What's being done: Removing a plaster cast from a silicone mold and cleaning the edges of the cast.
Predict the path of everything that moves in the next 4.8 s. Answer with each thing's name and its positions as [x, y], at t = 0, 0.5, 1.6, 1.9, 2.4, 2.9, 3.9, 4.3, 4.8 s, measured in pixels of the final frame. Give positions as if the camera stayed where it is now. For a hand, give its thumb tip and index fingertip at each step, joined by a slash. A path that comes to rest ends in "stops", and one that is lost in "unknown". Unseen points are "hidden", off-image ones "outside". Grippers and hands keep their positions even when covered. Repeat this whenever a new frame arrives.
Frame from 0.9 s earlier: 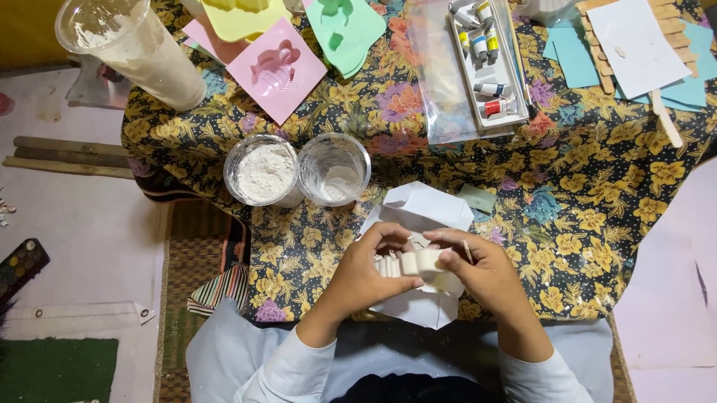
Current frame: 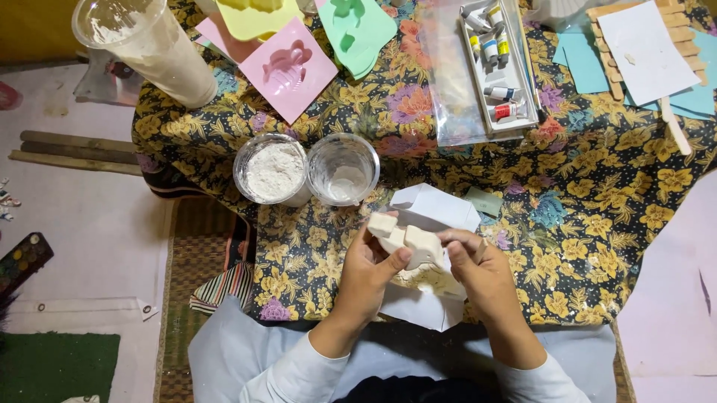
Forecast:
white plaster cast: [406, 241] [405, 240] [411, 247] [412, 248] [414, 249] [414, 249] [421, 257] [431, 264] [429, 262]
thin wooden stick: [479, 250] [472, 250] [465, 250] [462, 251] [459, 251] [459, 252] [468, 245] [479, 240] [476, 242]
left hand: [413, 249]/[397, 213] [413, 251]/[394, 210] [421, 260]/[398, 207] [418, 267]/[397, 225] [422, 269]/[404, 222] [421, 267]/[406, 223] [425, 273]/[416, 227] [436, 284]/[426, 235] [434, 279]/[424, 236]
right hand: [452, 243]/[437, 236] [447, 241]/[434, 249] [443, 243]/[431, 251] [440, 247]/[431, 254] [437, 249]/[428, 256] [439, 245]/[427, 252] [441, 244]/[433, 241] [448, 239]/[438, 243] [447, 233]/[435, 236]

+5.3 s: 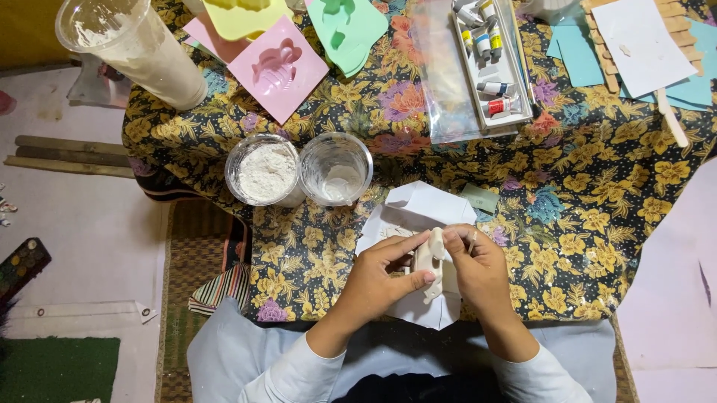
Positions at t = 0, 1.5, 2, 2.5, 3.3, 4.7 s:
white plaster cast: [430, 262] [424, 256] [422, 256] [419, 257] [412, 248] [404, 241]
thin wooden stick: [473, 241] [465, 247] [481, 243] [477, 243] [479, 246] [485, 272]
left hand: [434, 281]/[428, 234] [431, 276]/[421, 229] [425, 282]/[422, 243] [419, 282]/[419, 240] [414, 261]/[406, 221] [413, 259]/[400, 215]
right hand: [449, 232]/[436, 238] [443, 235]/[431, 243] [457, 235]/[440, 239] [450, 234]/[440, 243] [444, 241]/[442, 245] [456, 265]/[463, 258]

